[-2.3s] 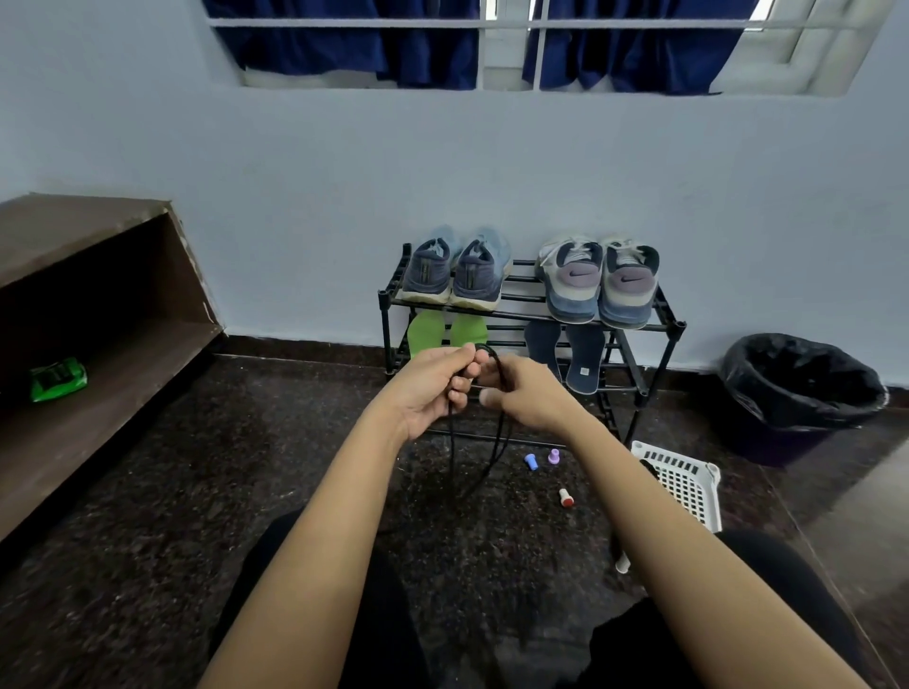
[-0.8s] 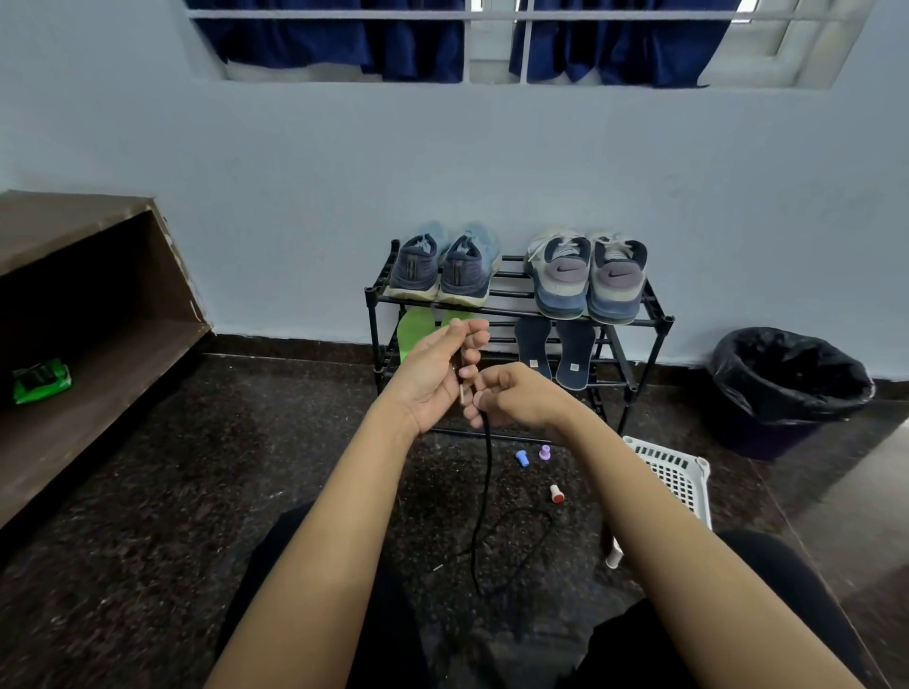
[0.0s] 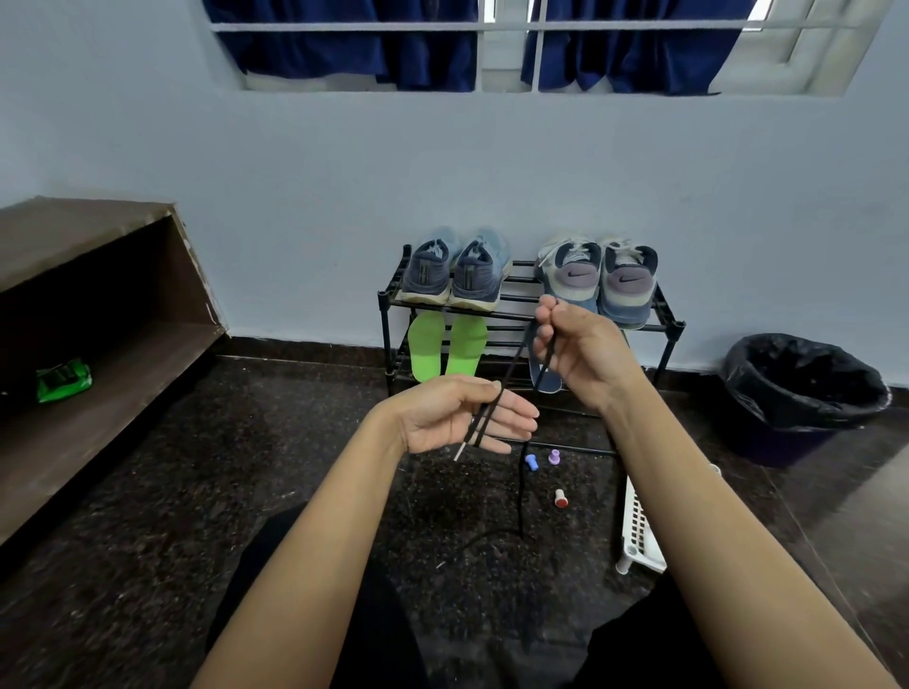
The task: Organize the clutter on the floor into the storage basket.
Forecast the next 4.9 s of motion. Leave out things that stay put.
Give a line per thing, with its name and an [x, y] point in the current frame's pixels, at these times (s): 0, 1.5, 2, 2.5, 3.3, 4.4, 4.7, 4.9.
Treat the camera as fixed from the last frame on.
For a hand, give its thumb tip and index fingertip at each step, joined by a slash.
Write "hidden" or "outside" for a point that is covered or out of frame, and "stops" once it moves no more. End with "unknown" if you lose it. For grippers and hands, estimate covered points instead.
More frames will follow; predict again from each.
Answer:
black shoelace: [497, 398] [435, 362] [440, 364] [438, 362] [454, 376] [456, 385] [455, 378] [451, 369]
left hand: [498, 390]/[531, 417] [401, 311]/[435, 300] [410, 312]/[443, 301] [417, 313]/[452, 305] [451, 335]/[482, 340] [472, 345]/[503, 368] [463, 339]/[502, 354] [456, 331]/[494, 343]
right hand: [546, 312]/[537, 301] [450, 416]/[443, 413] [468, 400]/[452, 422] [462, 409]/[447, 420] [480, 387]/[459, 391] [489, 398]/[498, 376] [471, 379]/[462, 354] [471, 389]/[456, 381]

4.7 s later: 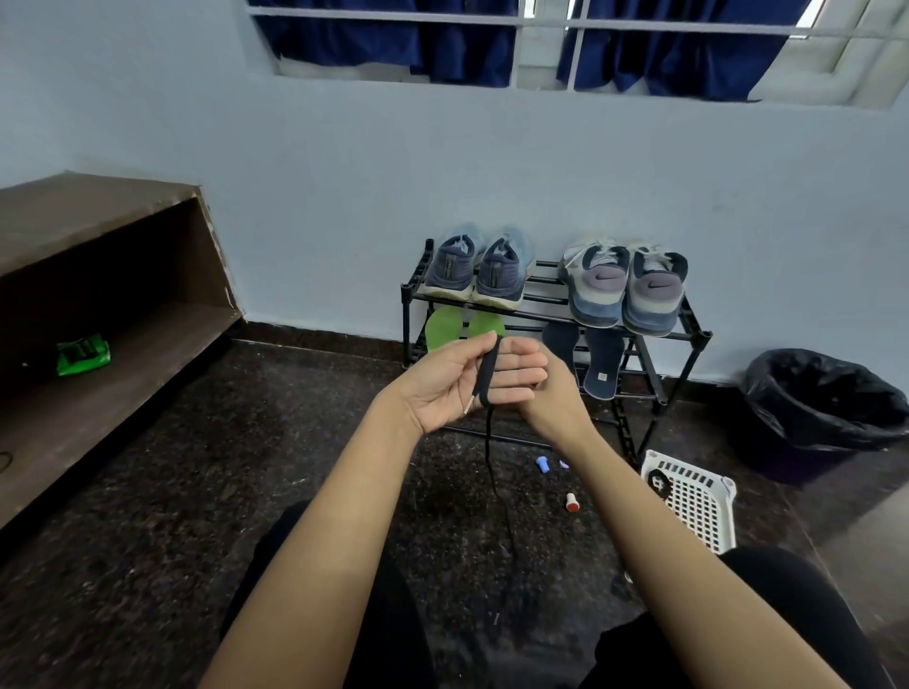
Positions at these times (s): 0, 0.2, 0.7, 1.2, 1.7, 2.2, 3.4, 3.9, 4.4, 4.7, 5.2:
black shoelace: [486, 375] [482, 366] [459, 337] [491, 377] [509, 422] [496, 389] [513, 408] [509, 389] [486, 364] [470, 346] [506, 399]
left hand: [498, 336]/[537, 354] [490, 328]/[530, 341] [446, 298]/[484, 299] [505, 344]/[528, 359] [540, 392]/[560, 424] [515, 353]/[539, 381] [530, 379]/[555, 412] [529, 351]/[550, 383] [489, 324]/[523, 339] [458, 305]/[499, 315] [518, 366]/[548, 400]
right hand: [502, 377]/[493, 351] [500, 387]/[485, 378] [485, 381]/[462, 390] [521, 338]/[510, 356] [594, 304]/[589, 297] [526, 403]/[511, 355] [560, 322]/[541, 325] [563, 369]/[572, 376] [504, 375]/[493, 377] [486, 384]/[470, 403] [563, 318]/[549, 319]

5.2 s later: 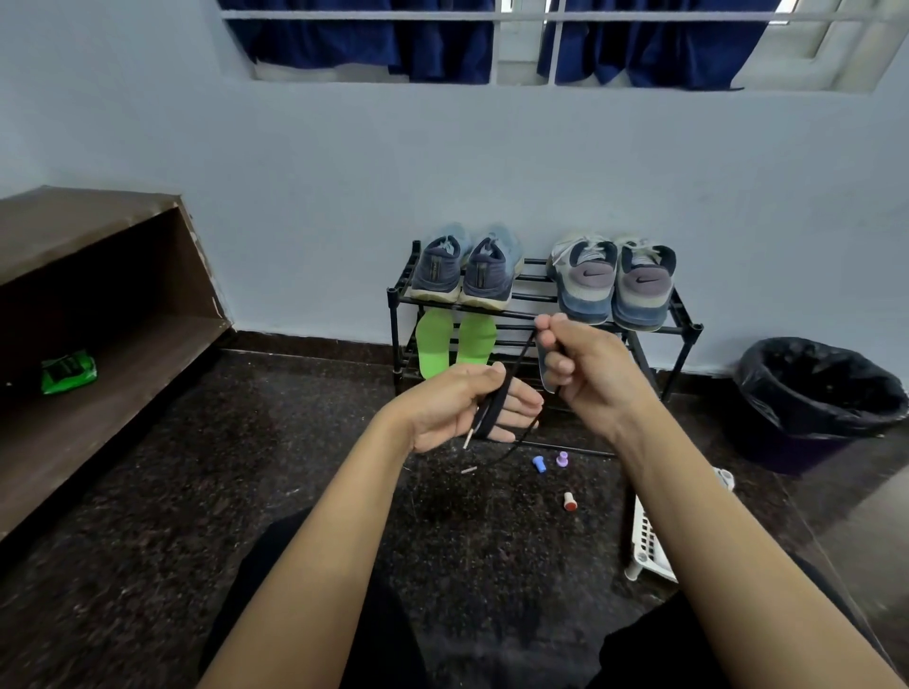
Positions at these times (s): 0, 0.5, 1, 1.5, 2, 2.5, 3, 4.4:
black shoelace: [491, 405] [494, 398] [444, 343] [493, 392] [499, 391] [474, 357] [473, 347] [479, 360]
left hand: [503, 370]/[535, 403] [516, 357]/[537, 389] [430, 307]/[466, 299] [503, 363]/[533, 376] [511, 354]/[544, 389] [464, 313]/[510, 326] [465, 317]/[500, 314] [474, 328]/[507, 331]
right hand: [546, 319]/[532, 321] [546, 337]/[517, 329] [481, 425]/[471, 434] [512, 338]/[505, 349] [530, 356]/[508, 345] [493, 397]/[487, 395] [500, 375]/[498, 380] [528, 378]/[523, 373]

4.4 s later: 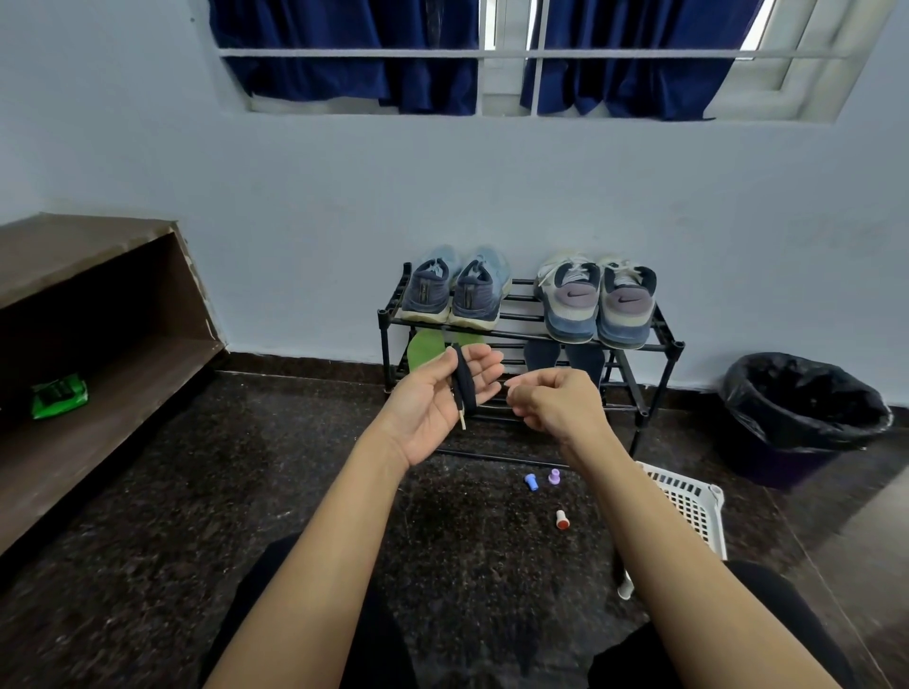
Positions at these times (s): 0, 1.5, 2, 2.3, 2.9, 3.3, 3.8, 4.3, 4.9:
black shoelace: [463, 381] [490, 365] [485, 368] [486, 367] [486, 387] [482, 373] [510, 369] [605, 341] [688, 469]
left hand: [458, 350]/[490, 353] [481, 353]/[509, 337] [474, 358]/[499, 344] [479, 359]/[501, 353] [486, 374]/[490, 371] [478, 379]/[495, 375] [503, 361]/[498, 367] [545, 345]/[552, 348] [612, 432]/[620, 434]
right hand: [512, 397]/[507, 392] [496, 383]/[491, 396] [499, 380]/[489, 383] [501, 379]/[503, 392] [476, 395]/[483, 368] [493, 390]/[492, 389] [530, 373]/[525, 376] [626, 345]/[627, 345] [710, 476]/[707, 476]

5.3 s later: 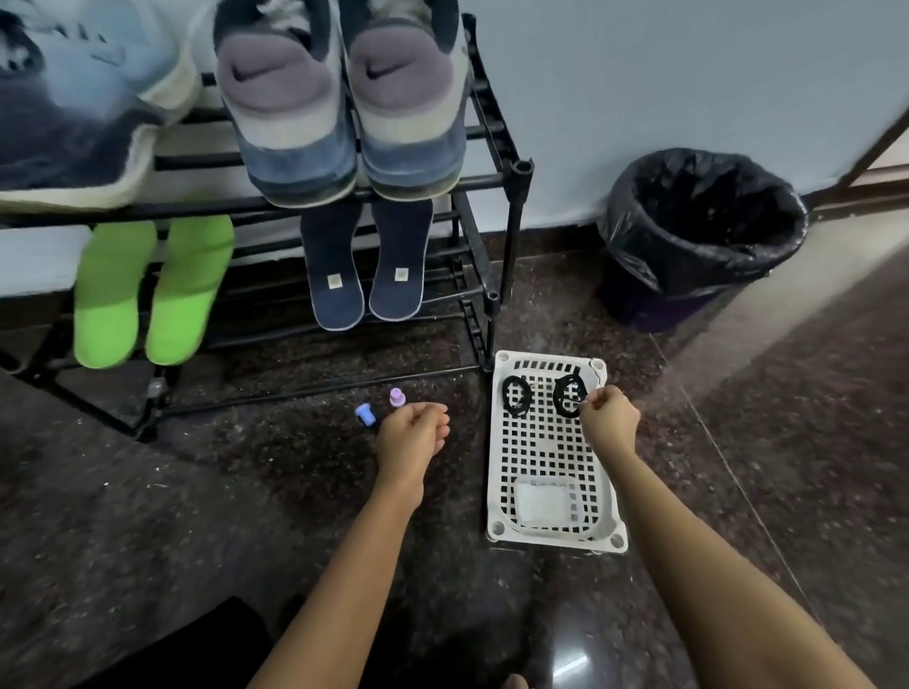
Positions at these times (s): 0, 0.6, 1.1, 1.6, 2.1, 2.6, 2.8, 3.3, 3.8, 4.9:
cream and red stamp: [409, 461] [409, 461] [483, 446] [567, 428] [577, 445] stops
purple stamp: [396, 398] [396, 398] [396, 398] [396, 398] [396, 398] [448, 410] [471, 415] [535, 430] [538, 442] [538, 442]
blue stamp: [365, 413] [365, 413] [365, 413] [365, 413] [365, 413] [365, 413] [365, 413] [365, 413] [365, 413] [506, 431]
left hand: [432, 409]/[444, 409] [381, 432]/[390, 429] [374, 438]/[383, 432] [426, 442]/[433, 442] [408, 447]/[416, 446] [357, 450]/[366, 444] [357, 452]/[366, 446] [394, 460]/[403, 456] [366, 464]/[374, 458] [434, 478]/[441, 472]
right hand: [594, 405]/[586, 405] [553, 410]/[554, 394] [417, 468]/[414, 460] [560, 435]/[559, 418] [575, 450]/[582, 425] [407, 416]/[383, 384] [408, 414]/[396, 402] [541, 426]/[538, 424] [478, 429]/[482, 404] [509, 428]/[515, 421]

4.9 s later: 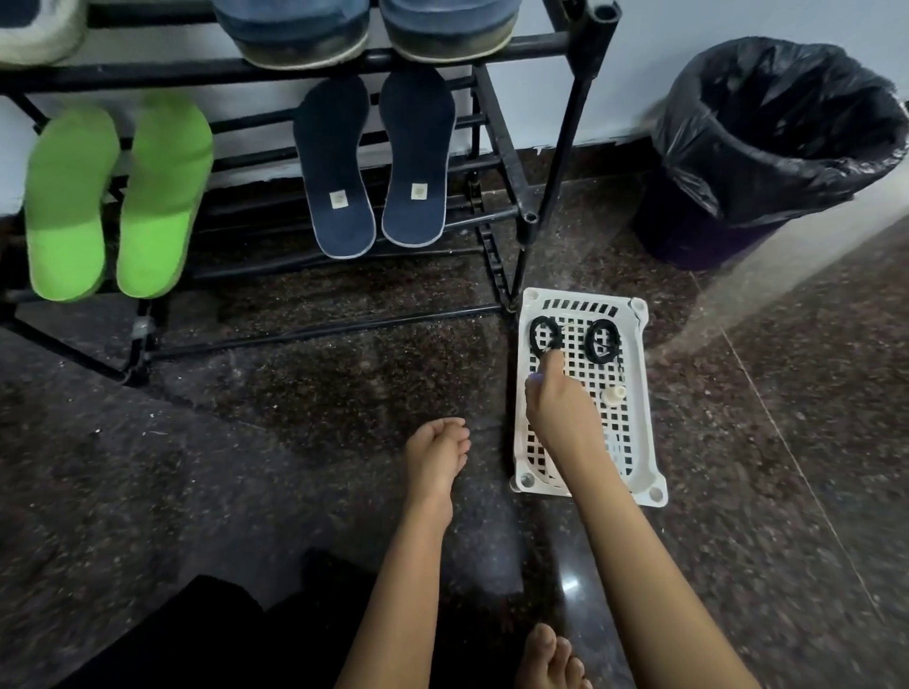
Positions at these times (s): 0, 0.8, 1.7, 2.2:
white plastic basket: [587, 393] [586, 394] [597, 343] [565, 254]
left hand: [457, 428]/[464, 422] [521, 457]/[509, 464] [535, 433]/[526, 411] [474, 377]/[474, 364]
right hand: [540, 375]/[546, 367] [597, 433]/[584, 420] [615, 439]/[662, 427] [595, 321]/[643, 306]

